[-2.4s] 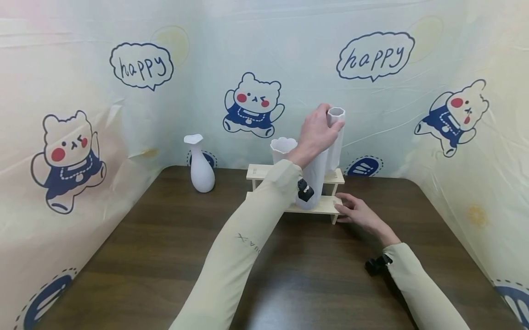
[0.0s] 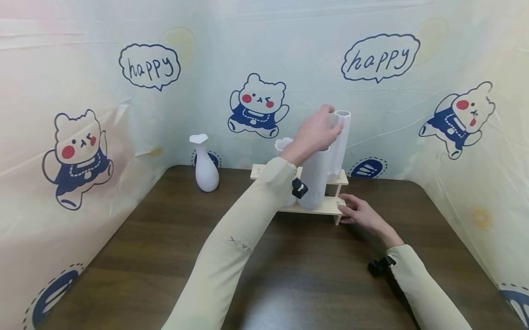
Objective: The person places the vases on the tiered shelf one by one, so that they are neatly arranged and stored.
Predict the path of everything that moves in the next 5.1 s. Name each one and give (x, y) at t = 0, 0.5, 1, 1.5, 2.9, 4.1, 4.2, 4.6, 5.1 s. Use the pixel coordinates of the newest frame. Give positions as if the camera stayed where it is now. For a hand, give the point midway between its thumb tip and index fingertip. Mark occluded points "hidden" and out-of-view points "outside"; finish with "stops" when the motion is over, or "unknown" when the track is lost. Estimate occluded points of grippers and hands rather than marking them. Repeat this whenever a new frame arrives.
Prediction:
left hand: (331, 116) (318, 122) (298, 134) (278, 137) (214, 152) (187, 150) stops

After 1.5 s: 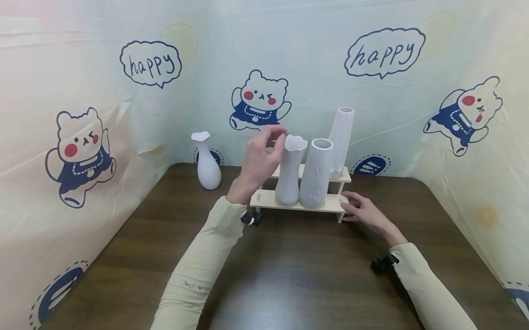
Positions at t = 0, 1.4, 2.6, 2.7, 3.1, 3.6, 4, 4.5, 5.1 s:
left hand: (280, 134) (216, 150) (189, 148) (189, 148) (190, 149) (191, 147) (192, 147) (197, 149) (197, 153)

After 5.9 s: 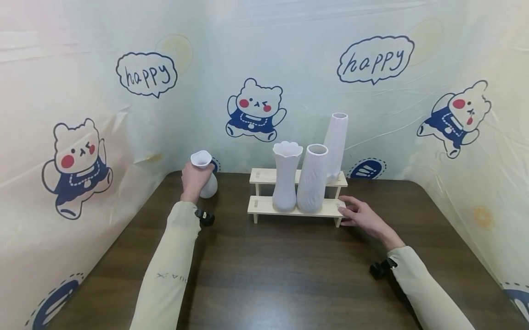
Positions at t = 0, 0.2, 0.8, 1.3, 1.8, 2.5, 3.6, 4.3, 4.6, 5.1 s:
bulbous white vase with narrow neck: (206, 177) (207, 177) (212, 176) (215, 172) (219, 164) (233, 150) (258, 148) (265, 150) stops
left hand: (196, 163) (199, 162) (207, 155) (211, 149) (214, 138) (231, 122) (260, 120) (269, 121) (272, 123) (273, 125)

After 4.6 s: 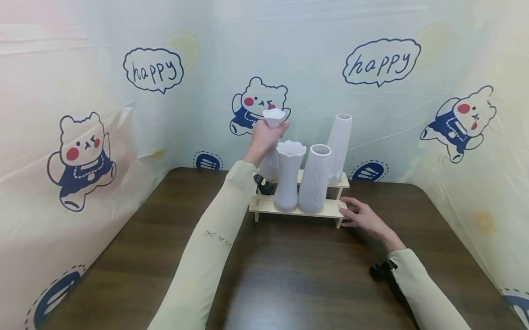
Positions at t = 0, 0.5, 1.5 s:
left hand: (276, 122) (278, 124) (267, 137)

